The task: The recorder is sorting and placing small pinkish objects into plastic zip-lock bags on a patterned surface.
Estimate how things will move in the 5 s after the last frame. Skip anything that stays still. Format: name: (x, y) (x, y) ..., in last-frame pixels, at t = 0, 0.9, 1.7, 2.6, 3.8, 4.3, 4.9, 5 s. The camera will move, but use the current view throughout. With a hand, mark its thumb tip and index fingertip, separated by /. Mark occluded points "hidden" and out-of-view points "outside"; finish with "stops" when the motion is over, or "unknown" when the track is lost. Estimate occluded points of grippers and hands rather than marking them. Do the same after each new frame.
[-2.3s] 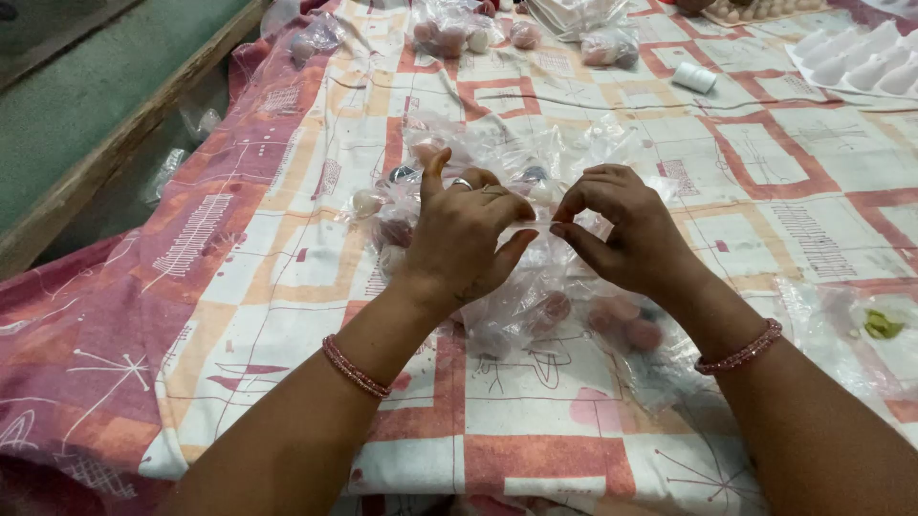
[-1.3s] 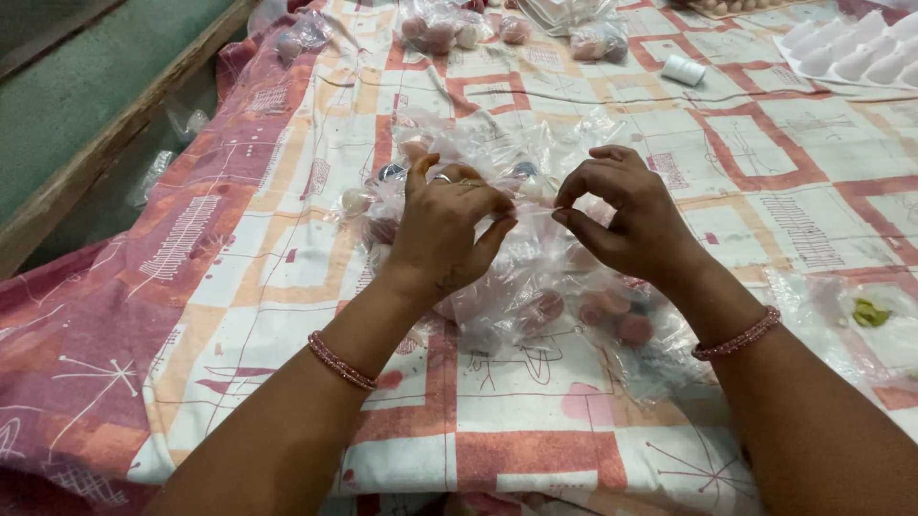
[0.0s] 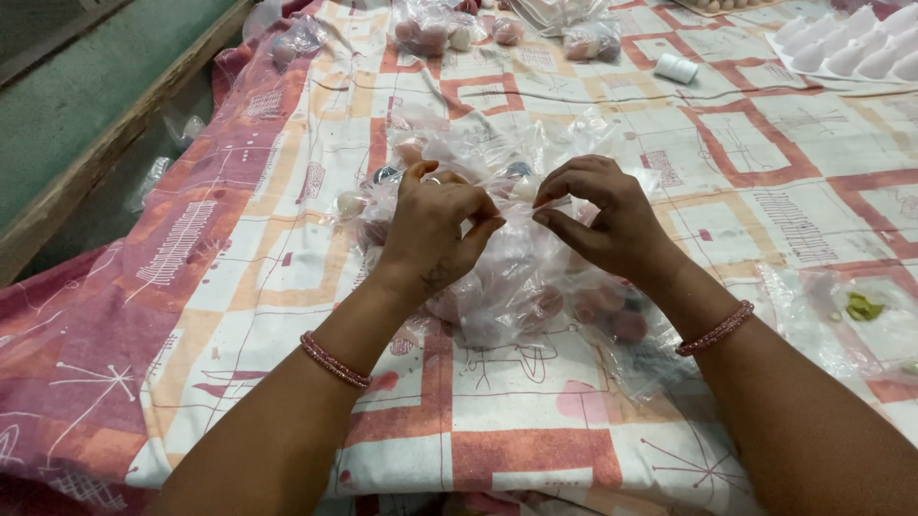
clear zip-lock bag of pinkish pieces: (509, 284) (513, 273) (505, 287) (484, 244) hidden hidden hidden hidden
clear zip-lock bag of mauve and peach pieces: hidden hidden hidden hidden (423, 216) (423, 216) (471, 196) (487, 206)
left hand: (501, 219)/(489, 222) (482, 205)/(472, 208) (508, 220)/(500, 219) (459, 193)/(438, 189) outside (393, 222)/(428, 188) (430, 171)/(424, 178) (445, 175)/(446, 188)
right hand: (535, 219)/(545, 207) (563, 201)/(575, 193) (544, 216)/(551, 207) (544, 212)/(534, 199) (535, 256)/(523, 218) (534, 258)/(519, 216) (510, 271)/(507, 201) (501, 276)/(499, 201)

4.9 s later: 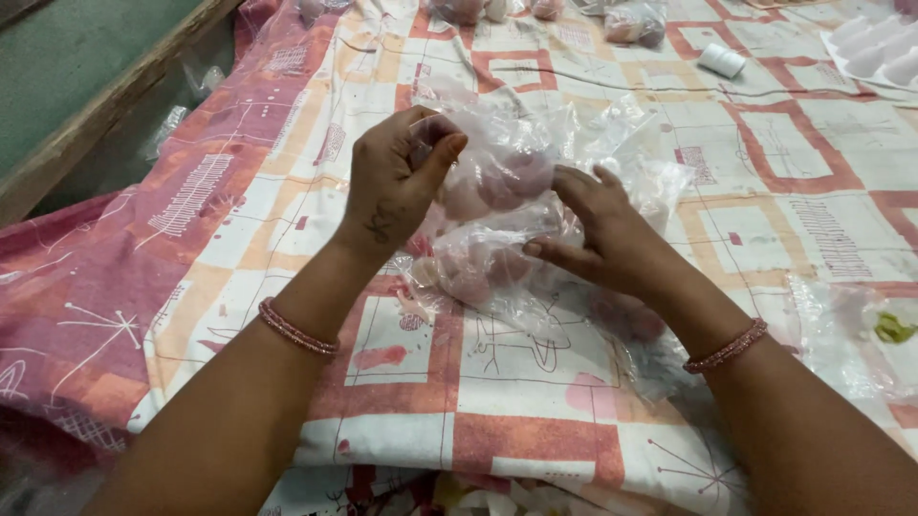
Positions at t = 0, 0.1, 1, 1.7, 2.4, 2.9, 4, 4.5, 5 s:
clear zip-lock bag of mauve and peach pieces: (502, 169) (518, 181) (543, 214) (538, 242) (543, 237) (533, 229) (534, 219) (548, 221) (556, 272)
left hand: (463, 138)/(454, 146) (477, 145)/(476, 159) (499, 182)/(495, 181) (535, 247)/(524, 177) (535, 276)/(539, 174) (526, 254)/(521, 200) (523, 245)/(509, 199) (524, 251)/(513, 207) (536, 277)/(544, 216)
right hand: (530, 251)/(536, 179) (523, 255)/(528, 178) (581, 188)/(580, 164) (554, 222)/(550, 216) (565, 203)/(580, 219) (560, 206)/(551, 220) (573, 213)/(584, 215) (582, 225)/(584, 231) (576, 249)/(573, 244)

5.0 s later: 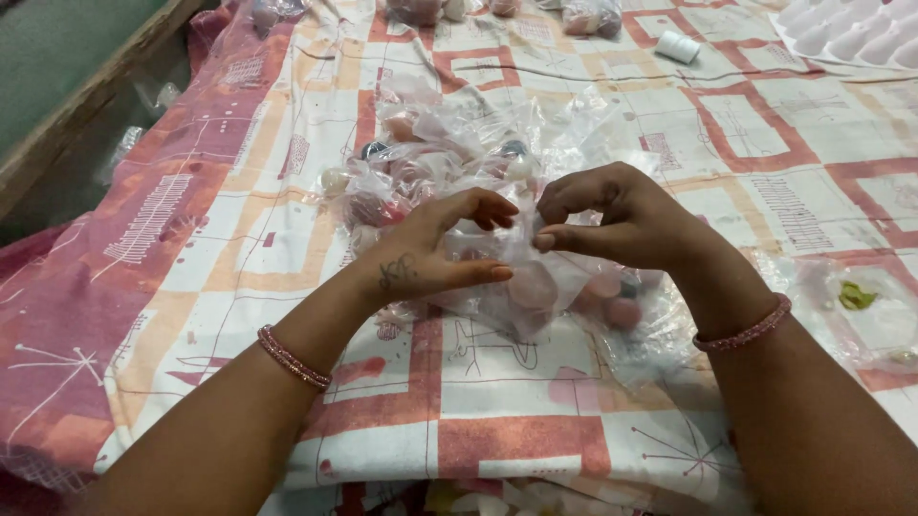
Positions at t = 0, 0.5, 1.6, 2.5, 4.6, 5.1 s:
clear zip-lock bag of mauve and peach pieces: (528, 272) (522, 280) (507, 265) (503, 273) hidden hidden
clear zip-lock bag of red and mauve pieces: (373, 209) (373, 209) (373, 209) (373, 209) (373, 209) (393, 200)
left hand: (509, 279)/(513, 217) (498, 244)/(495, 234) (481, 218)/(474, 211) (493, 233)/(487, 227) (26, 447)/(32, 408) (371, 220)/(361, 164)
right hand: (546, 247)/(544, 242) (543, 230)/(538, 232) (538, 215)/(545, 209) (511, 237)/(518, 227) (531, 234)/(523, 193) (535, 234)/(526, 189)

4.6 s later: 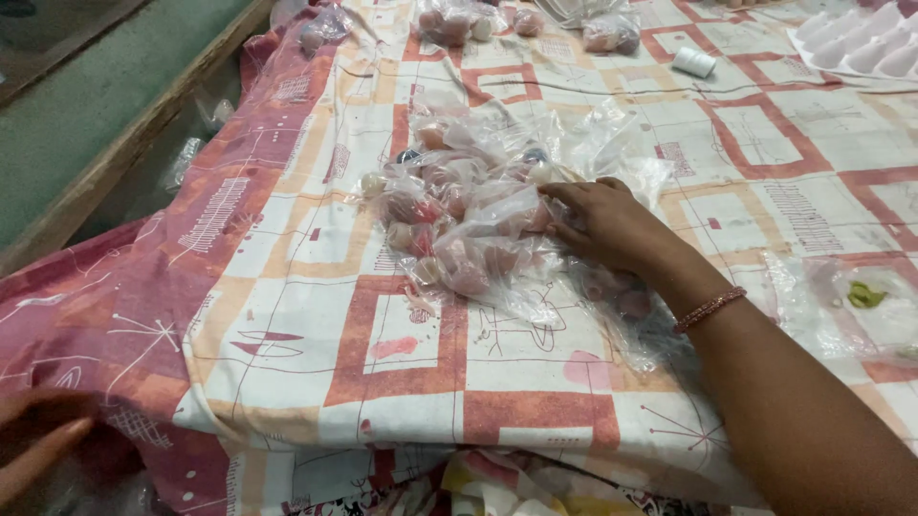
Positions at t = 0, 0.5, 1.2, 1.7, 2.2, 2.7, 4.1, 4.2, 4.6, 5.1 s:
clear zip-lock bag of red and mauve pieces: (409, 205) (419, 193) (515, 210) (527, 231) (525, 240) (520, 238) (508, 217) (507, 218) (517, 232) (524, 202)
left hand: (103, 408)/(108, 376) (400, 213)/(392, 163) (502, 161)/(495, 171) (498, 183)/(501, 164) (524, 219)/(514, 193) (526, 226)/(516, 208) (440, 129)/(468, 121) (419, 122)/(441, 112) (474, 175)/(470, 169) (502, 225)/(502, 217)
right hand: (548, 227)/(540, 189) (552, 227)/(543, 185) (557, 246)/(545, 183) (576, 218)/(576, 200) (587, 188)/(573, 130) (555, 208)/(540, 174) (540, 190)/(534, 197) (535, 197)/(527, 199) (539, 206)/(531, 202) (560, 181)/(549, 170)

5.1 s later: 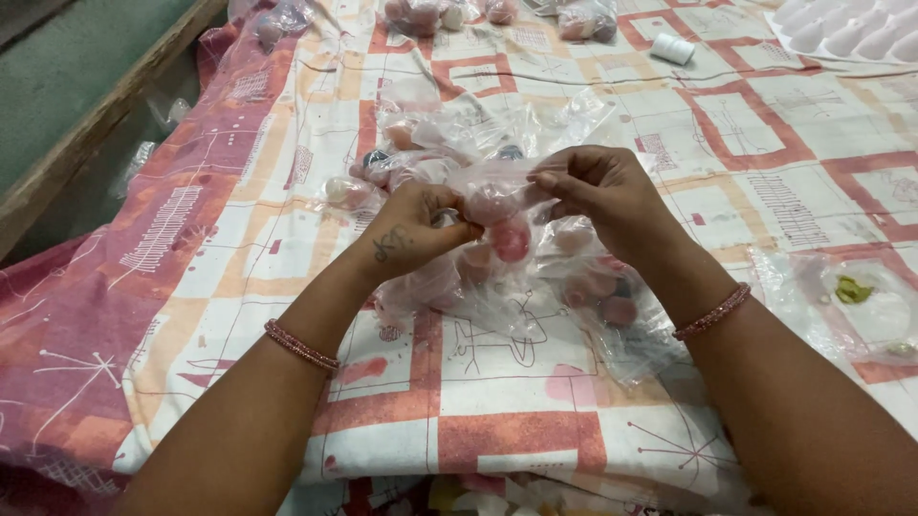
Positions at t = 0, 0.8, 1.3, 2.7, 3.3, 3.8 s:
clear zip-lock bag of red and mauve pieces: (502, 212) (501, 220) (499, 254) (501, 264) (507, 260) (507, 255)
left hand: (481, 235)/(480, 226) (497, 229)/(491, 204) (488, 215)/(468, 239) (497, 217)/(487, 214) (490, 212)/(478, 208) (476, 204)/(448, 202)
right hand: (540, 188)/(528, 176) (510, 248)/(500, 184) (529, 213)/(526, 210) (512, 220)/(519, 209) (519, 211)/(533, 199) (537, 207)/(548, 200)

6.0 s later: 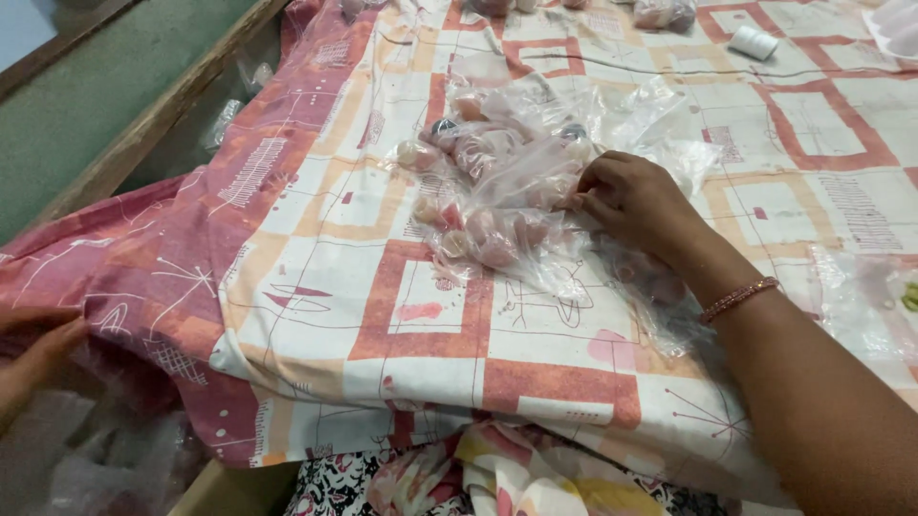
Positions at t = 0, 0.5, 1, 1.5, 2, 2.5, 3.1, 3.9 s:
clear zip-lock bag of red and beige pieces: (442, 229) (442, 229) (440, 225) (560, 146) (579, 243) (586, 214) (582, 184) (559, 241)
left hand: (81, 321)/(77, 310) (446, 218)/(442, 182) (423, 203)/(416, 199) (518, 128)/(517, 132) (516, 233)/(500, 226) (589, 186)/(564, 134) (554, 173)/(551, 167) (542, 183)/(535, 175)
right hand: (575, 201)/(584, 193) (584, 203)/(583, 190) (587, 206)/(587, 194) (573, 184)/(572, 169) (594, 186)/(599, 186) (624, 154)/(627, 149) (642, 124)/(647, 124) (600, 199)/(599, 197)

